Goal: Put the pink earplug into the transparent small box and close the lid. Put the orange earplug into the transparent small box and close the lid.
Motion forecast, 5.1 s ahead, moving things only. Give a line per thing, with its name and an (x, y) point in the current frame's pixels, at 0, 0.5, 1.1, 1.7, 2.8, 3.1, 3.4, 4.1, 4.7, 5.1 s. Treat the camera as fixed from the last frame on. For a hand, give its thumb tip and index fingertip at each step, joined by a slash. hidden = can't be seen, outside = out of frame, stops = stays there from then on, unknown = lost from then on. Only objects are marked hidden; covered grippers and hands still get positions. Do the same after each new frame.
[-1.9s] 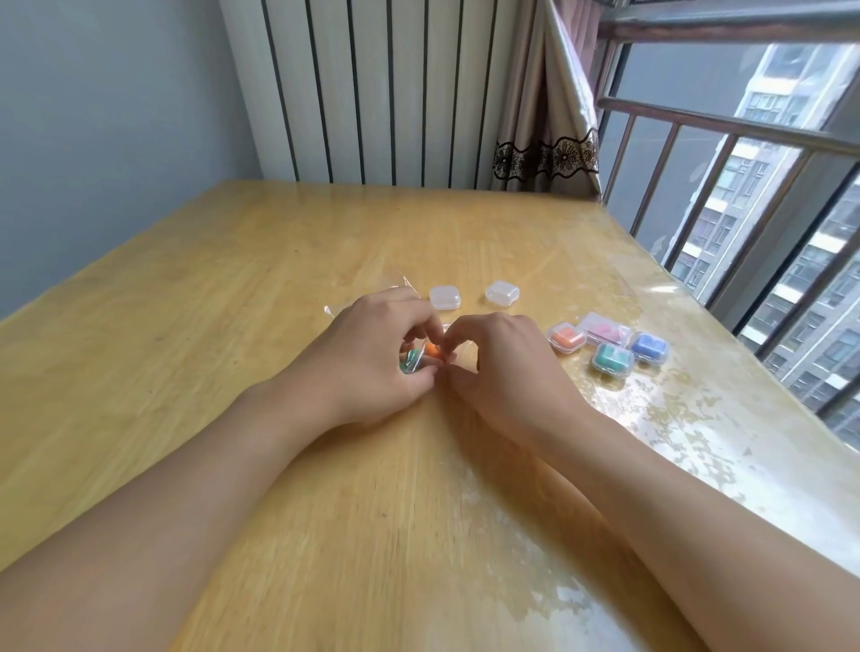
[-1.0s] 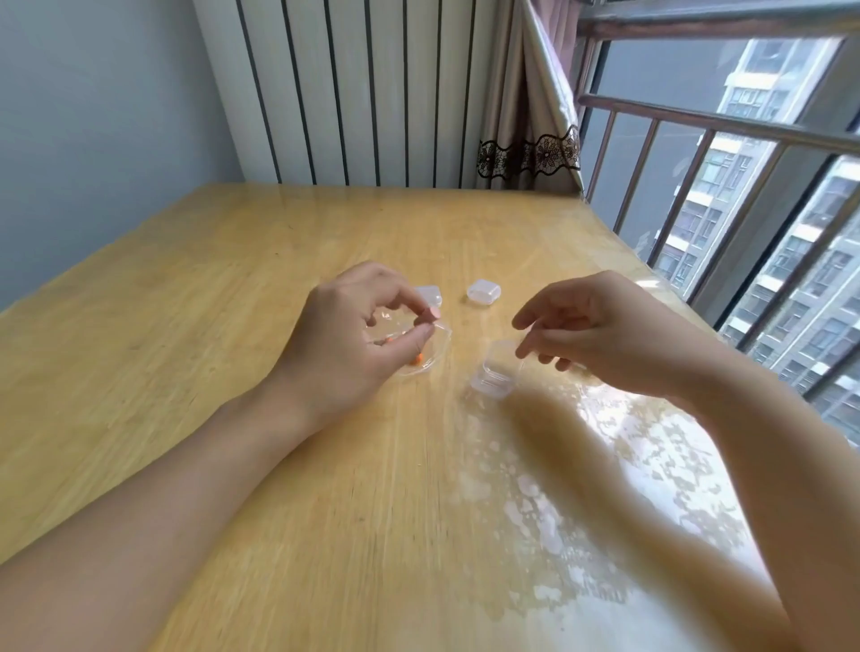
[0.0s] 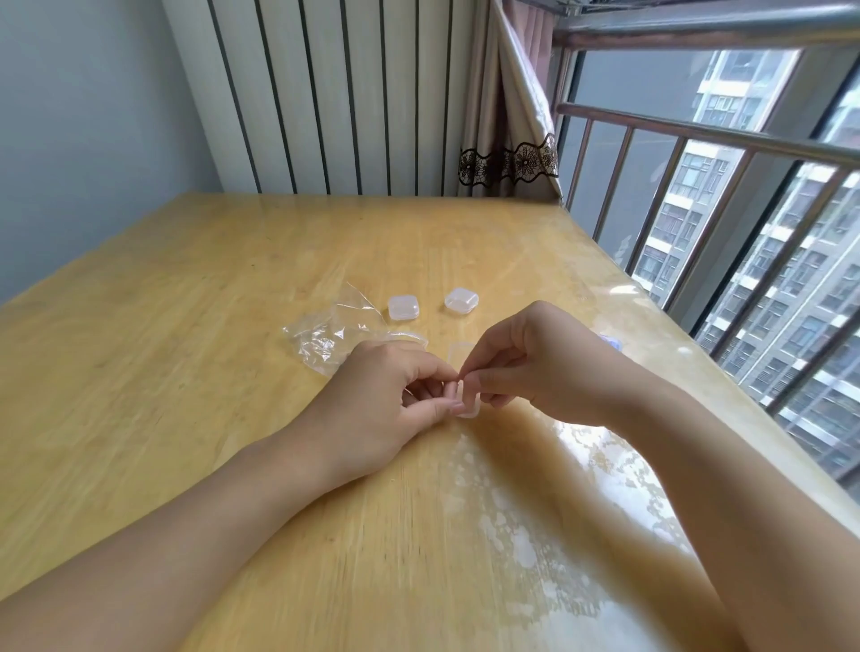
small transparent box: (465, 402) (460, 401) (460, 403) (457, 397) (451, 368) (449, 360) (446, 353) (439, 338) (466, 354) (496, 351)
pink earplug: (458, 390) (454, 397) (449, 394) (445, 388) (441, 370) (437, 363) (434, 359) hidden hidden hidden
pink earplug: hidden hidden (465, 398) (459, 390) (457, 370) (453, 363) (449, 359) hidden hidden hidden
left hand: (459, 401)/(464, 395) (470, 413)/(456, 408) (463, 411)/(462, 399) (455, 398)/(459, 390) (453, 388)/(428, 314) (445, 383)/(438, 335) (445, 375)/(443, 335) (440, 345)/(439, 331) (426, 356)/(427, 315) (338, 302)/(353, 280)
right hand: (469, 383)/(466, 388) (454, 379)/(471, 390) (459, 398)/(462, 395) (452, 387)/(457, 380) (458, 367)/(468, 354) (466, 357)/(476, 352) (460, 378)/(447, 327) (441, 345)/(436, 334) (457, 364)/(482, 357) (490, 349)/(493, 341)

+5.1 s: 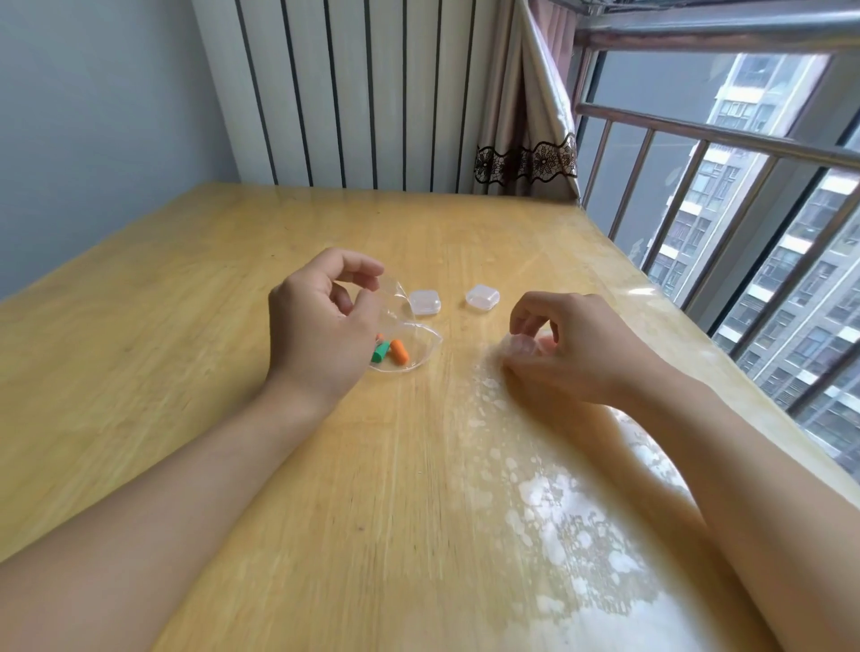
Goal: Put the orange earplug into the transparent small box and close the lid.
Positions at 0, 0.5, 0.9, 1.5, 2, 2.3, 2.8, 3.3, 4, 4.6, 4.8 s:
small transparent box: (482, 297) (482, 297) (453, 305) (461, 326) (466, 343) (466, 345) (465, 376) (475, 385) stops
clear plastic bag: (398, 333) (398, 333) (398, 333) (398, 333) (398, 333) (398, 333) (398, 333) (375, 326) (387, 324) (396, 324) (397, 318)
orange earplug: (379, 339) (379, 339) (379, 339) (379, 339) (379, 339) (379, 339) (379, 339) (379, 339) (391, 346) (401, 352) (403, 352)
orange earplug: (399, 352) (399, 352) (399, 352) (399, 352) (399, 352) (399, 352) (399, 352) (399, 352) (413, 352) (423, 349) (427, 348)
left hand: (366, 294)/(383, 271) (368, 293)/(384, 282) (452, 332)/(431, 281) (470, 353)/(466, 317) (466, 368)/(468, 339) (434, 334)/(444, 321) (485, 400)/(436, 418) (345, 293)/(319, 293) (409, 333)/(399, 366) (396, 365)/(406, 342) (400, 362)/(408, 342)
right hand: (513, 346)/(517, 338) (464, 314)/(470, 269) (436, 286)/(445, 290) (459, 327)/(459, 320) (465, 343)/(460, 332) (482, 359)/(463, 320) (489, 332)/(480, 332) (451, 348)/(440, 341) (409, 351)/(416, 362) (401, 348)/(410, 356) (408, 349)/(404, 352)

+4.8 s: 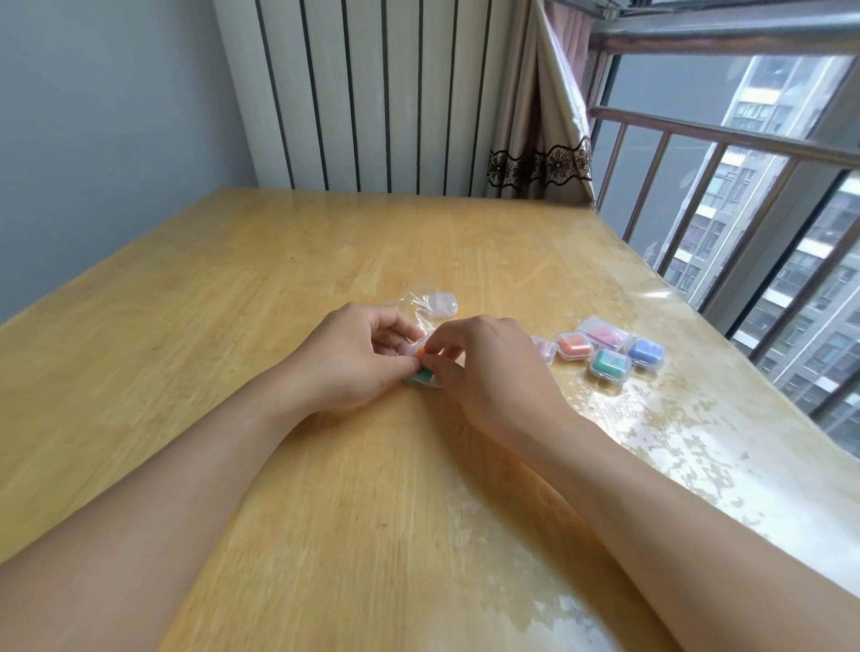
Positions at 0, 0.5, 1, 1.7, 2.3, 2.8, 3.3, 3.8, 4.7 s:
small transparent box: (494, 387) (494, 387) (494, 387) (500, 399) (498, 400) (510, 405) (509, 406) (509, 405) (494, 397)
orange earplug: (422, 354) (424, 355) (449, 319) (503, 362) (494, 379) (503, 394) (502, 392) (498, 394) (488, 396)
orange earplug: (445, 350) (454, 347) (471, 346) hidden hidden (527, 395) (516, 390) (511, 393) (501, 397)
left hand: (418, 364)/(426, 343) (443, 378)/(433, 348) (419, 362)/(420, 345) (488, 407)/(480, 400) (495, 404)/(482, 400) (514, 405)/(501, 400) (522, 410)/(502, 397) (527, 409)/(505, 398) (502, 420)/(496, 358)
right hand: (426, 351)/(422, 354) (433, 350)/(423, 352) (466, 317)/(455, 321) (511, 365)/(501, 363) (497, 384)/(490, 381) (504, 379)/(508, 377) (491, 377)/(507, 374) (491, 395)/(505, 378) (512, 391)/(491, 364)

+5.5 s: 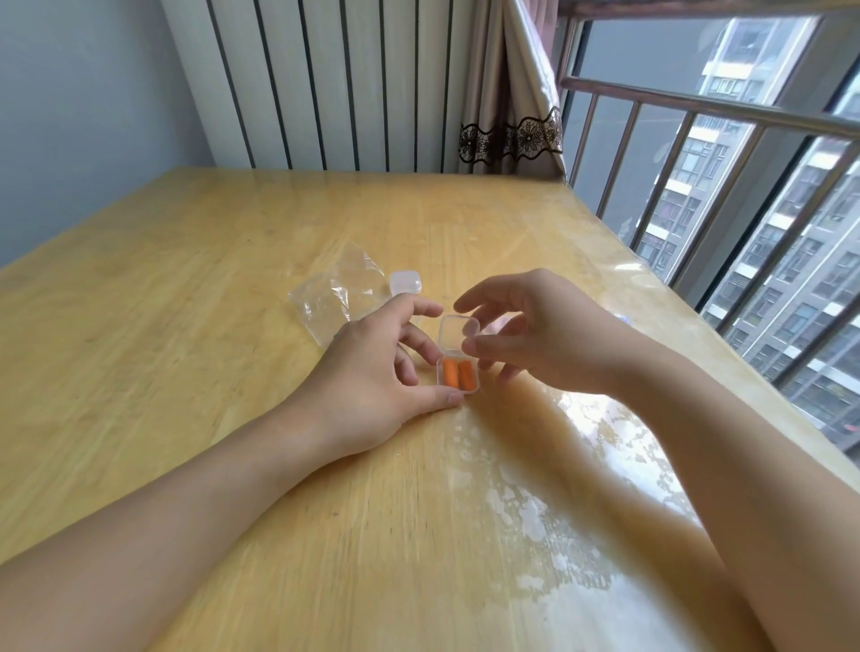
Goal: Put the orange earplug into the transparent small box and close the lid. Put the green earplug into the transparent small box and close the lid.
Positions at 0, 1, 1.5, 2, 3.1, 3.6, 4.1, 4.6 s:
small transparent box: (458, 370) (442, 318) (439, 322) (519, 283) hidden hidden hidden hidden
small transparent box: (404, 282) (404, 282) (404, 282) (404, 282) (410, 277) (429, 307) stops
orange earplug: (450, 374) (439, 320) (433, 324) (517, 285) hidden hidden hidden hidden
orange earplug: (466, 375) (447, 320) (444, 324) (524, 285) hidden hidden hidden hidden
left hand: (468, 397)/(448, 309) (432, 304)/(432, 310) (446, 328)/(428, 307) (418, 309)/(419, 307) (363, 280)/(361, 275) (446, 331)/(434, 289) (438, 330)/(434, 302) (402, 311)/(413, 292)
right hand: (469, 338)/(459, 314) (431, 329)/(433, 324) (448, 347)/(457, 324) (516, 277)/(526, 271) (403, 286)/(398, 268) (438, 299)/(426, 291) (429, 310)/(432, 300) (463, 305)/(442, 289)

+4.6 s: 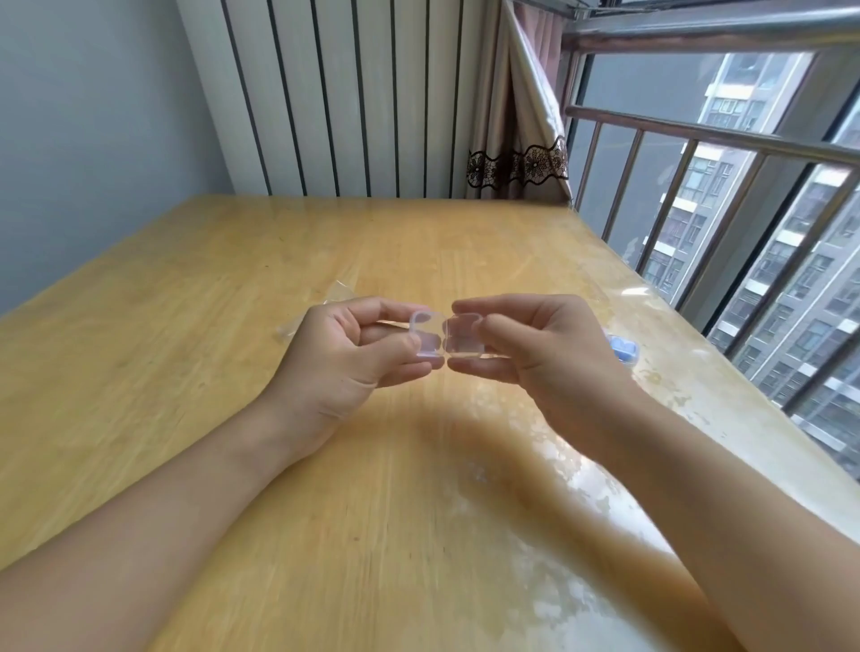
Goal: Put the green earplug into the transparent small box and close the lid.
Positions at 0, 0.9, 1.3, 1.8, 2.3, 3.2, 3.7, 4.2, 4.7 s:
small transparent box: (446, 336) (484, 399) (484, 399) (484, 399) (484, 399) (484, 399) (484, 399) (490, 404) (473, 405)
clear plastic bag: (322, 302) (368, 345) (353, 338) (374, 335) (387, 337) (371, 338) (396, 363) (331, 353) (331, 353)
green earplug: hidden (344, 364) (344, 364) (344, 364) (360, 359) (390, 350) (482, 358) (469, 363) (461, 388)
green earplug: (367, 357) (367, 357) (367, 357) (367, 357) (390, 375) (410, 357) (461, 370) (513, 384) (512, 403)
left hand: (419, 339)/(429, 321) (360, 304)/(360, 323) (335, 319)/(345, 336) (366, 362)/(388, 348) (380, 374)/(386, 349) (355, 359)/(372, 341) (400, 354)/(393, 357) (489, 408)/(457, 403) (484, 413)/(468, 394)
right hand: (477, 334)/(456, 318) (488, 349)/(471, 334) (388, 352)/(372, 343) (392, 365)/(392, 353) (380, 384)/(392, 370) (401, 353)/(400, 350) (489, 358)/(500, 373) (475, 372)/(483, 388) (464, 398)/(471, 409)

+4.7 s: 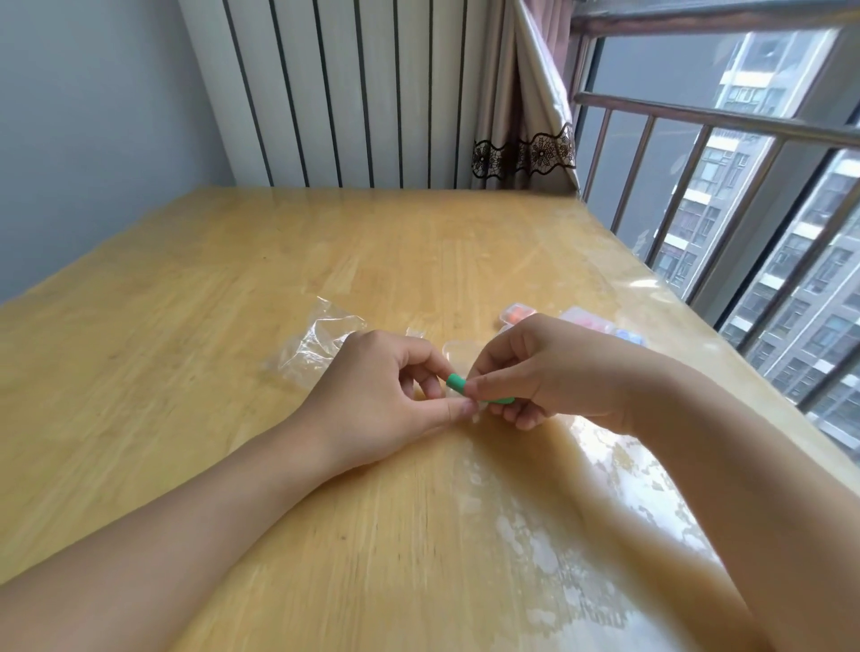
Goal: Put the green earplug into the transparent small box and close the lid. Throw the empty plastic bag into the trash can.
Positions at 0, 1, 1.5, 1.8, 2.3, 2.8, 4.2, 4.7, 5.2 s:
small transparent box: (469, 401) (469, 395) (464, 392) (464, 393) (462, 392) (462, 384) (447, 332) (473, 316) (481, 316)
clear plastic bag: (320, 344) (320, 344) (320, 344) (320, 344) (320, 344) (320, 344) (320, 344) (320, 344) (368, 344)
green earplug: (457, 383) (459, 384) (455, 391) (455, 392) (453, 392) (454, 385) (440, 335) (468, 316) hidden
green earplug: (504, 399) (489, 375) (482, 363) (470, 393) (470, 395) (470, 386) (446, 332) (474, 313) hidden
left hand: (480, 409)/(464, 389) (451, 391)/(478, 383) (473, 407)/(473, 374) (475, 415)/(473, 384) (471, 416)/(470, 380) (468, 407)/(441, 340) (443, 342)/(447, 325) (440, 355)/(411, 304) (399, 347)/(401, 352)
right hand: (461, 393)/(468, 404) (472, 379)/(468, 392) (491, 374)/(481, 360) (475, 382)/(467, 380) (469, 373)/(481, 371) (482, 353)/(481, 344) (442, 345)/(443, 324) (459, 330)/(475, 309) (412, 391)/(386, 353)

